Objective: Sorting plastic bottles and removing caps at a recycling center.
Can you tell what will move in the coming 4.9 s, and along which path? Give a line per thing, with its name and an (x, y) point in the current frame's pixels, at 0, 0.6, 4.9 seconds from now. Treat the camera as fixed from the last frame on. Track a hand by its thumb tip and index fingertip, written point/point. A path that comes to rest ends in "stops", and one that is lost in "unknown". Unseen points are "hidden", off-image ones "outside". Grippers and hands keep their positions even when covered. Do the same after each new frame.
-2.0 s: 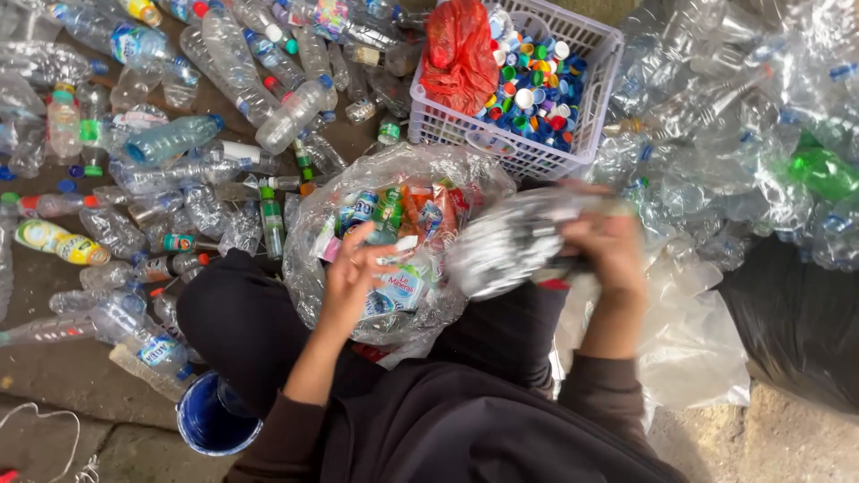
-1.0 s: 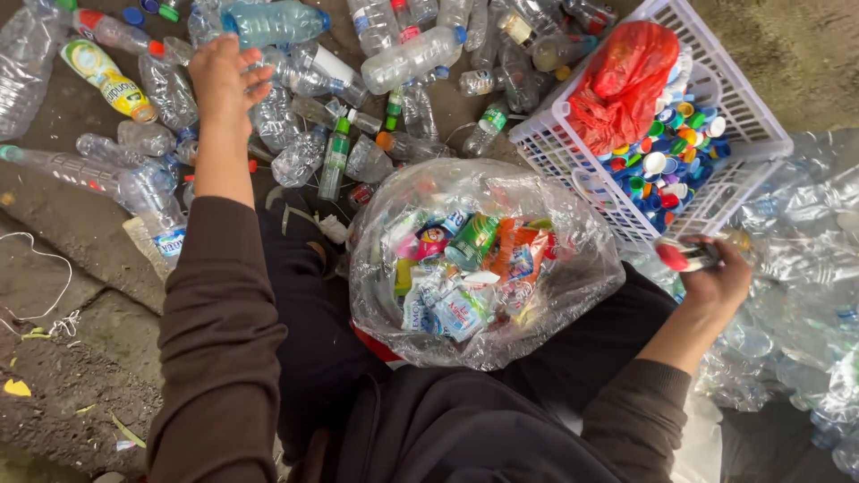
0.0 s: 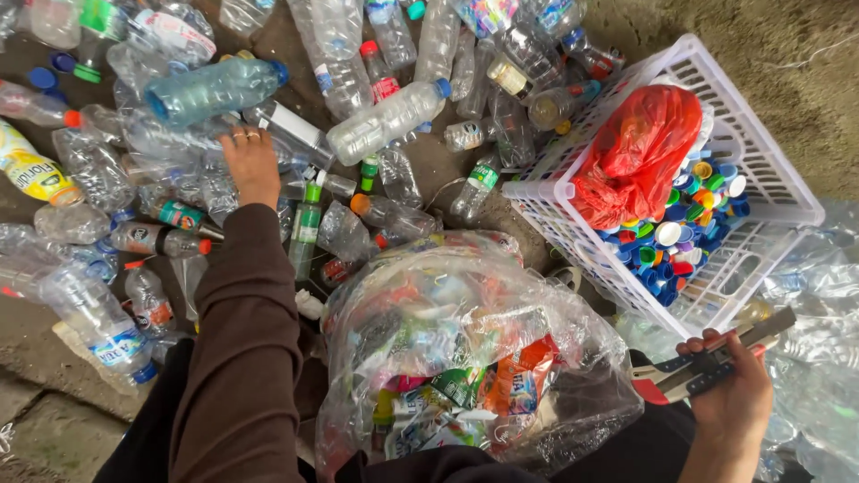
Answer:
red and black utility knife: (711, 360) (698, 352) (673, 415)
blue-tinted bottle: (215, 90) (215, 82) (249, 10)
left hand: (264, 149)/(257, 134) (282, 153)/(247, 118) unknown
right hand: (738, 341)/(737, 335) (718, 335)/(728, 319) (694, 395)/(680, 403)

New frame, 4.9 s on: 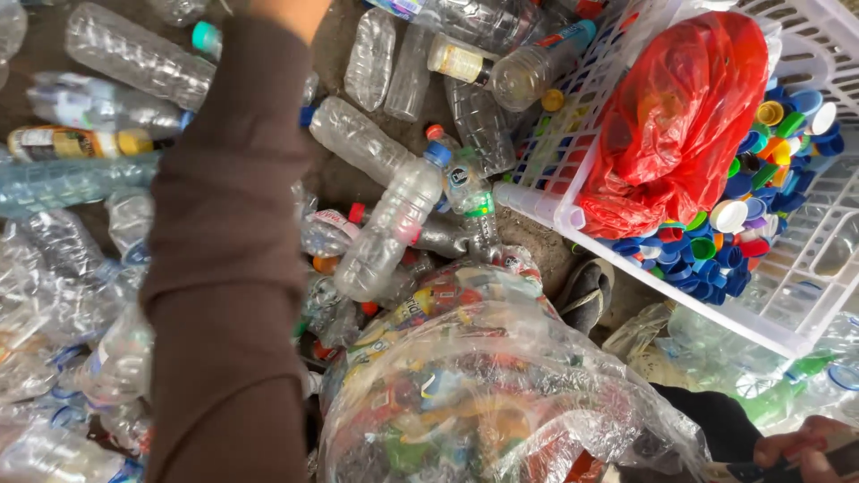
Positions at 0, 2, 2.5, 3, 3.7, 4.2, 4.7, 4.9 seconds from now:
red and black utility knife: (785, 472) hidden hidden (766, 431) (793, 394) (757, 378) (706, 373) (685, 370)
small clear Cleo bottle: hidden hidden hidden hidden (474, 168) (457, 168) outside outside
orange bottle cap: hidden hidden hidden hidden (450, 141) (435, 133) (505, 377) (481, 429)
large bottle with colorful label: hidden (448, 53) (448, 53) (299, 111) outside stops

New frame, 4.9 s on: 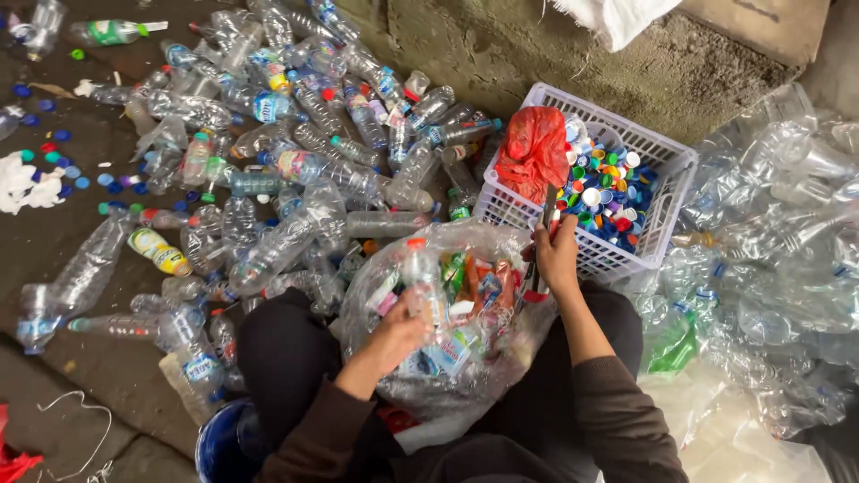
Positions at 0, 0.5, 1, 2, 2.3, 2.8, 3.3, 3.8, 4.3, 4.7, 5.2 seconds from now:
red and black utility knife: (544, 241) (482, 330) (467, 344) (441, 357) (435, 348) (437, 371) (436, 379) (438, 376) (455, 339) (455, 321) (458, 326)
small clear Cleo bottle: (424, 291) (407, 282) (420, 284) (411, 287) (409, 287) (389, 283) (388, 281) (386, 284) (417, 293) (421, 290) (422, 286)
orange bottle cap: (416, 244) (396, 228) (407, 229) (407, 231) (407, 232) (383, 229) (380, 230) (376, 231) (412, 239) (418, 235) (425, 231)
left hand: (432, 323)/(431, 283) (402, 272)/(407, 257) (403, 276)/(406, 262) (395, 277)/(406, 264) (395, 278)/(413, 274) (380, 275)/(392, 271) (374, 276)/(391, 268) (372, 279)/(388, 270) (402, 284)/(403, 266) (406, 289)/(410, 279) (422, 292)/(410, 277)
right hand: (541, 227)/(549, 221) (469, 310)/(478, 297) (449, 339)/(457, 321) (427, 346)/(437, 343) (422, 341)/(433, 336) (424, 364)/(433, 358) (422, 370)/(431, 364) (422, 368)/(432, 359) (432, 336)/(446, 321) (436, 323)/(447, 323) (440, 325)/(448, 327)

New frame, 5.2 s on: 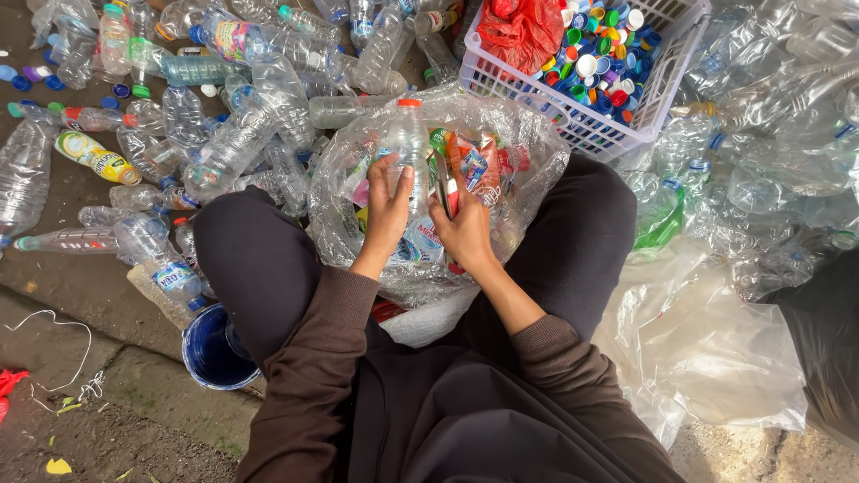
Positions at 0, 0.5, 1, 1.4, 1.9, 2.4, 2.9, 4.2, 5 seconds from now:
red and black utility knife: (448, 201) (437, 242) (441, 231) (449, 224) (454, 192) (458, 201) (473, 195) (518, 184) (598, 170)
small clear Cleo bottle: (408, 158) (389, 148) (393, 154) (389, 152) (408, 156) (426, 173) (427, 185) (450, 195) (433, 189)
orange bottle cap: (409, 103) (385, 94) (389, 100) (380, 98) (403, 101) (418, 125) hidden (505, 174) (603, 111)
left hand: (409, 169)/(396, 158) (392, 163)/(377, 145) (395, 168)/(384, 150) (386, 166)/(382, 151) (379, 166)/(400, 153) (413, 176)/(404, 158) (423, 168)/(380, 122) (413, 201)/(405, 199) (416, 206)/(420, 206)
right hand: (429, 199)/(439, 203) (420, 225)/(425, 233) (426, 216)/(429, 225) (422, 221)/(436, 221) (433, 194)/(440, 195) (443, 187)/(446, 179) (455, 192)/(463, 196) (500, 167)/(497, 177) (609, 126)/(601, 133)

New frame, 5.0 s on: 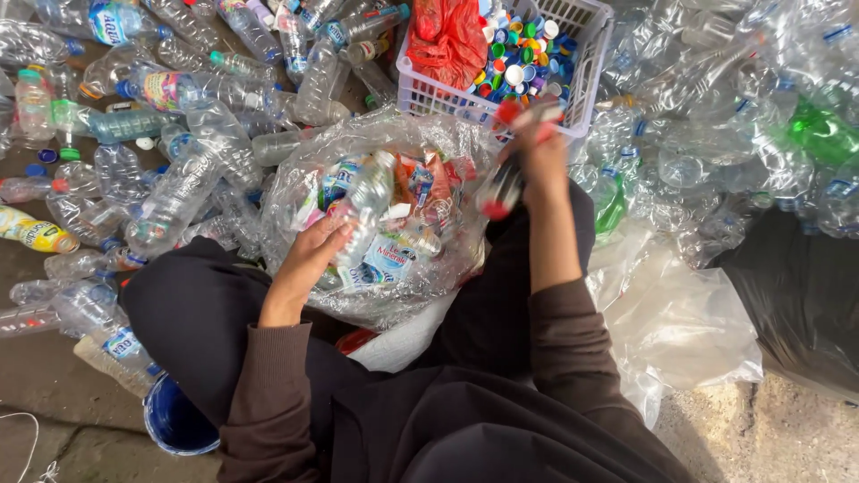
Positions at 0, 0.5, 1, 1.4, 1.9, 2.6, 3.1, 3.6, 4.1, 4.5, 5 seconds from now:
red and black utility knife: (514, 168) (406, 235) (415, 241) (407, 233) (408, 235) (558, 187) (555, 144) (500, 126) (524, 112) (503, 127) (442, 156)
small clear Cleo bottle: (362, 208) (357, 205) (355, 208) (369, 236) (376, 251) (571, 133) hidden hidden hidden hidden hidden
clear bottle with blue and white label: hidden hidden hidden hidden hidden hidden (284, 29) (284, 29) (254, 5) outside (353, 151)
dark blue bottle cap: hidden hidden hidden hidden hidden hidden hidden hidden hidden (287, 4) (418, 136)
left hand: (347, 227)/(352, 226) (363, 219)/(358, 223) (362, 222)/(351, 206) (368, 222)/(361, 207) (377, 229)/(371, 228) (283, 201)/(279, 185) (212, 63)/(213, 58) (271, 66)/(266, 68) (269, 30)/(239, 21) outside (384, 151)/(354, 128)
right hand: (516, 126)/(511, 133) (375, 240)/(384, 227) (385, 251)/(392, 234) (390, 252)/(399, 249) (388, 249)/(400, 250) (624, 160)/(600, 157) (573, 110)/(566, 107) (508, 101)/(503, 93) (524, 116)/(512, 105) (509, 109)/(501, 105) (423, 126)/(429, 153)

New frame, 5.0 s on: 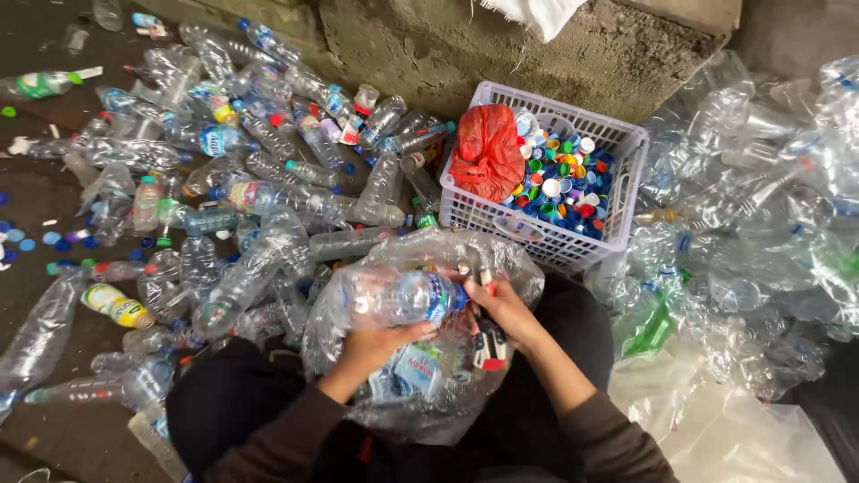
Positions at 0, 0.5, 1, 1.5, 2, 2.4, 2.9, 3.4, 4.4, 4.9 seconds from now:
red and black utility knife: (486, 311) (503, 331) (502, 335) (507, 351) (517, 347) (591, 296) (515, 342) (464, 371) (432, 390) (435, 444)
clear bottle with blue and white label: (396, 297) (430, 341) (398, 372) outside outside outside (408, 354) (423, 352) (400, 345) (394, 341)
dark blue bottle cap: (463, 295) (485, 316) (478, 317) (486, 325) (494, 322) hidden hidden hidden hidden hidden
left hand: (429, 317)/(400, 287) (425, 385)/(388, 349) (351, 395)/(375, 395) outside outside outside (385, 449)/(357, 368) (395, 355)/(417, 344) (383, 334)/(392, 322) (380, 339)/(381, 318)
right hand: (468, 280)/(472, 306) (484, 301)/(494, 328) (485, 322)/(484, 325) (500, 334)/(487, 306) (497, 335)/(498, 312) (606, 268)/(590, 268) (509, 324)/(507, 308) (436, 370)/(454, 329) (417, 378)/(429, 368) (418, 427)/(430, 420)

